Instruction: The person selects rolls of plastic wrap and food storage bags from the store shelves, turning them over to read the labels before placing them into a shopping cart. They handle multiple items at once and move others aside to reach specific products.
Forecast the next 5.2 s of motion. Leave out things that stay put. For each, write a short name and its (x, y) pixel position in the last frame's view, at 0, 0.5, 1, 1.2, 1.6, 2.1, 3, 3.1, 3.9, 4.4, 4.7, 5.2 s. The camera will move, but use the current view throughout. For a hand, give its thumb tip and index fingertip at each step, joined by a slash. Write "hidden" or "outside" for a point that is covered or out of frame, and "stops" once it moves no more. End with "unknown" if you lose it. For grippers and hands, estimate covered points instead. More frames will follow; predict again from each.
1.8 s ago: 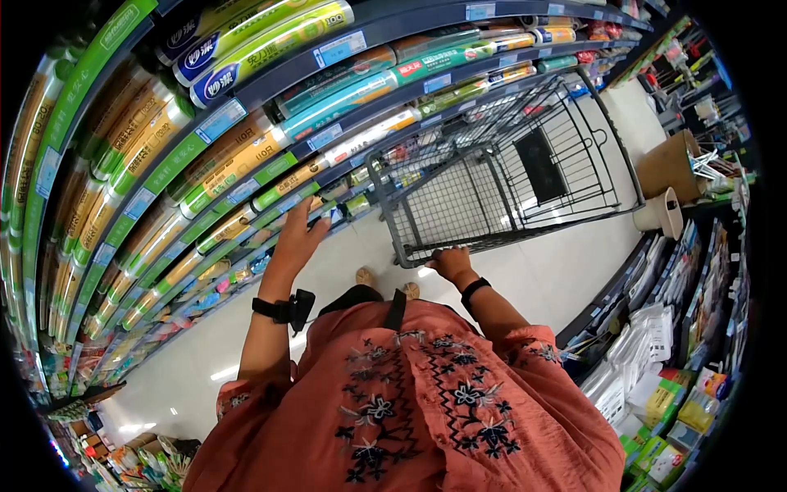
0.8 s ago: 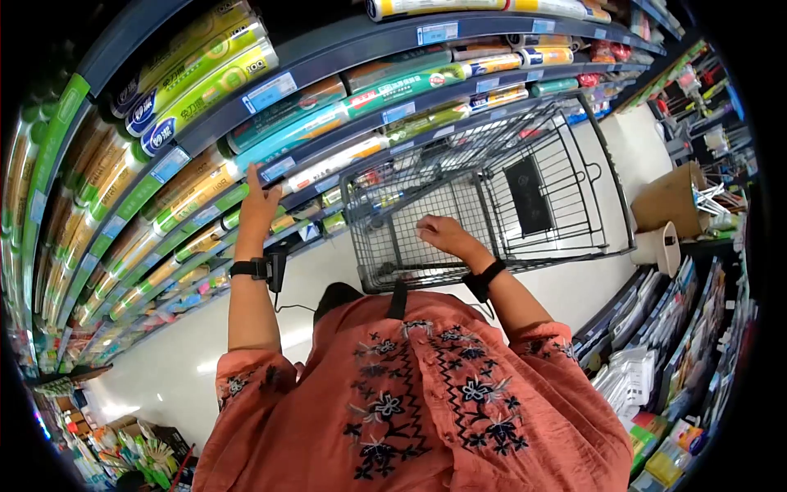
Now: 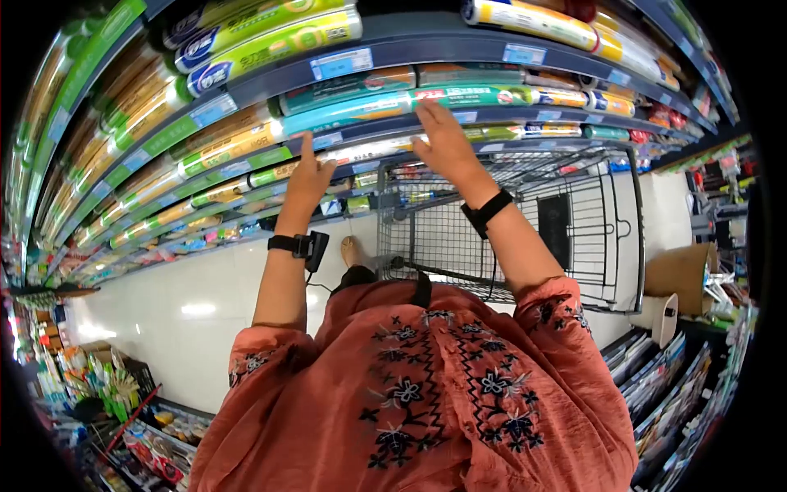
left hand: (334, 163)/(306, 134) (346, 156)/(315, 127) (307, 127)/(279, 108) (313, 120)/(290, 98) (316, 125)/(293, 101) (325, 118)/(306, 98) (382, 91)/(356, 80) (381, 95)/(356, 84) (382, 96)/(355, 75) (384, 97)/(350, 78) (382, 96)/(355, 64) (380, 97)/(347, 71)
right hand: (415, 139)/(419, 109) (415, 132)/(417, 103) (406, 149)/(411, 120) (418, 151)/(424, 123) (456, 126)/(465, 100) (459, 128)/(468, 103) (461, 124)/(467, 99) (465, 124)/(468, 99) (465, 124)/(468, 100) (503, 110)/(512, 98) (520, 103)/(533, 97) (531, 95)/(533, 95)

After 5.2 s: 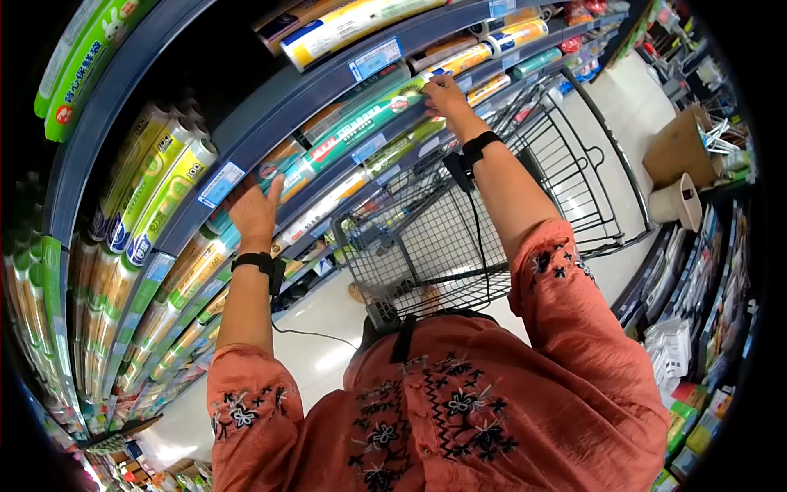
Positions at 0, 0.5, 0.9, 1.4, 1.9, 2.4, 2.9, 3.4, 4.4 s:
green roll of food bags: (366, 123) (370, 123) (376, 127) (427, 162) (432, 210) (444, 221) (458, 237) (463, 245) (432, 245)
blue and orange roll of food bags: (357, 107) (357, 107) (357, 107) (357, 107) (357, 107) (357, 107) (370, 110) (367, 113) (271, 234)
left hand: (282, 178)/(245, 170) (283, 177)/(241, 162) (282, 182)/(249, 174) (280, 179)/(248, 166) (368, 208)/(347, 184) (382, 227)/(363, 210) (361, 129)/(342, 110) (364, 140)/(341, 118) (273, 231)/(286, 215)
right hand: (422, 85)/(427, 81) (429, 78)/(433, 86) (442, 86)/(434, 98) (511, 138)/(493, 143) (506, 175)/(488, 181) (514, 190)/(497, 198) (510, 223)/(504, 227) (506, 235)/(506, 237) (470, 231)/(472, 234)

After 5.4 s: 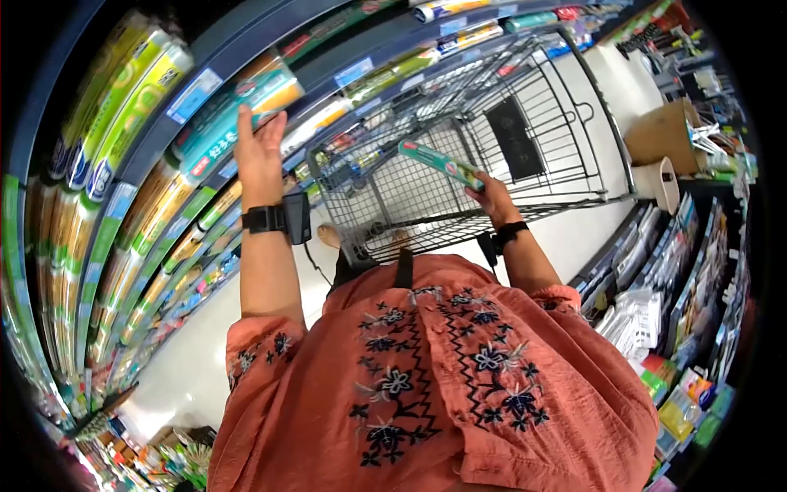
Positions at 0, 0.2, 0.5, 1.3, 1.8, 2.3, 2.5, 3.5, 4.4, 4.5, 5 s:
green roll of food bags: (443, 165) (454, 163) (469, 154) (474, 153) stops
blue and orange roll of food bags: (243, 128) (245, 129) (244, 126) (248, 132) (261, 142) (264, 145) (249, 143) (231, 125) (235, 129) stops
left hand: (241, 109)/(257, 109) (242, 108)/(257, 109) (245, 109)/(258, 114) (251, 124)/(263, 121) (268, 131)/(285, 130) (218, 170)/(237, 157) (191, 180)/(210, 168) (178, 160)/(192, 155) (172, 167)/(196, 158) (174, 165)/(198, 157) (178, 158)/(194, 154)
right hand: (477, 171)/(472, 174) (481, 171)/(476, 173) (489, 167)/(483, 166) (492, 171)/(488, 169) (385, 115)/(378, 103) (327, 101)/(331, 98) (308, 94)/(308, 97) (273, 52)/(280, 76) stops

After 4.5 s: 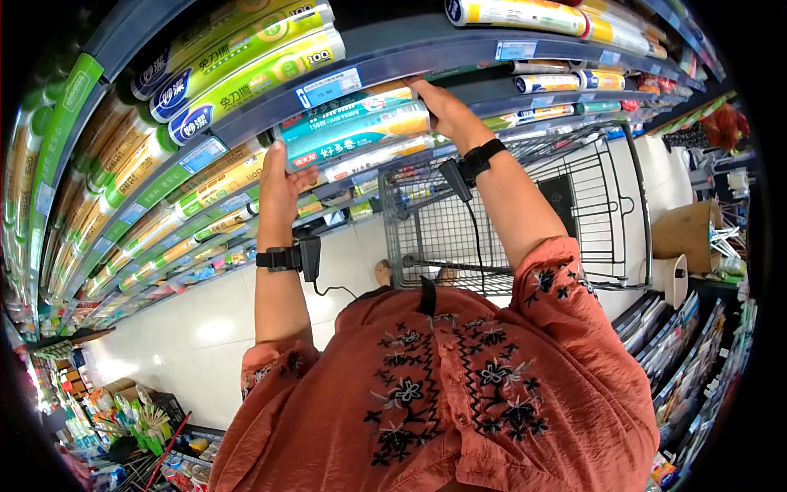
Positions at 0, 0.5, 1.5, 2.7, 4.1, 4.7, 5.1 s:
blue and orange roll of food bags: (357, 135) (354, 149) (364, 180) (534, 187) (606, 150) stops
blue and orange roll of food bags: (346, 113) (348, 113) (358, 135) (492, 204) (610, 203) stops
green roll of food bags: (453, 69) (453, 69) (453, 69) (453, 69) (453, 69) (462, 74) (467, 77)
left hand: (275, 143)/(296, 144) (281, 138)/(290, 139) (289, 150)/(300, 146) (462, 212)/(464, 221) (441, 198)/(427, 190) (430, 75)/(425, 65) (455, 82)/(439, 64)
right hand: (408, 79)/(398, 93) (408, 83)/(400, 98) (433, 109)/(421, 116) (477, 216)/(479, 226) (461, 185)/(462, 193) unknown

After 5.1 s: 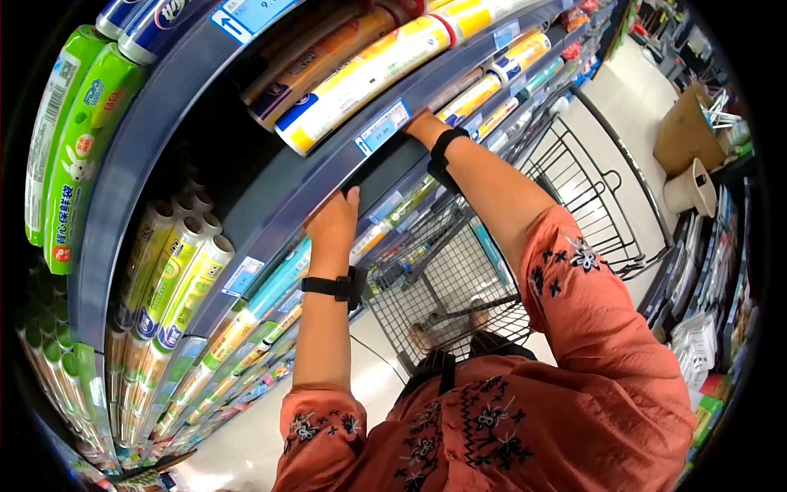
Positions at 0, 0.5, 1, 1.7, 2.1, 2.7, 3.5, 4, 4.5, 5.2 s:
blue and orange roll of food bags: (489, 248) (489, 248) (489, 248) (489, 248) (489, 248) (489, 248) (489, 248) (541, 215) (529, 228) (522, 238)
green roll of food bags: (375, 160) (383, 159) (379, 166) (437, 208) (446, 221) (525, 252) (524, 244) (525, 239) (521, 249) (521, 249)
green roll of food bags: hidden hidden hidden hidden (364, 163) (452, 251) (522, 245) (515, 246) (514, 254) (514, 254)
left hand: (356, 186)/(334, 173) (359, 153)/(335, 142) (344, 150)/(331, 145) (356, 173)/(326, 150) (365, 167)/(347, 158) (442, 274)/(438, 274) (528, 251)/(529, 255) (518, 266)/(517, 257) (506, 274)/(509, 262) (503, 267)/(512, 254)
right hand: (378, 102)/(380, 79) (396, 141)/(398, 123) (425, 147)/(420, 133) (508, 231)/(508, 226) (514, 249)/(503, 253) (566, 274)/(554, 280) (546, 252)/(553, 249) (559, 258)/(558, 251) (557, 275)/(554, 271) (554, 276)/(550, 275)

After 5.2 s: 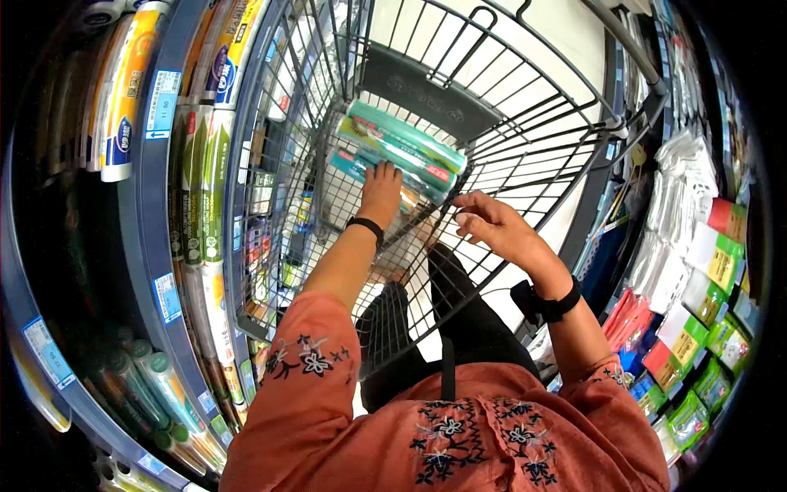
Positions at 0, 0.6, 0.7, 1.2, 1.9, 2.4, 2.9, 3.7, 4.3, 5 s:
blue and orange roll of food bags: (374, 178) (376, 178) (377, 179) (386, 187) (381, 240) (381, 240) (364, 267) (345, 242) stops
blue and orange roll of food bags: (410, 192) (410, 192) (410, 192) (410, 192) (411, 196) (387, 218) (353, 255) (329, 251) (329, 251) hidden
left hand: (393, 190)/(397, 167) (405, 199)/(401, 167) (407, 199)/(402, 167) (365, 153)/(356, 144) (404, 206)/(405, 184) (375, 213)/(386, 199) (365, 274)/(353, 255) (222, 439)/(207, 432) (241, 432)/(226, 425) (258, 426)/(248, 420)
right hand: (461, 219)/(456, 208) (461, 221)/(454, 211) (461, 219)/(456, 208) (469, 221)/(465, 211) (472, 228)/(466, 222) (471, 229)/(466, 221) (460, 233)/(459, 230) (165, 350)/(153, 334) (81, 253)/(72, 224) (82, 241)/(73, 211)

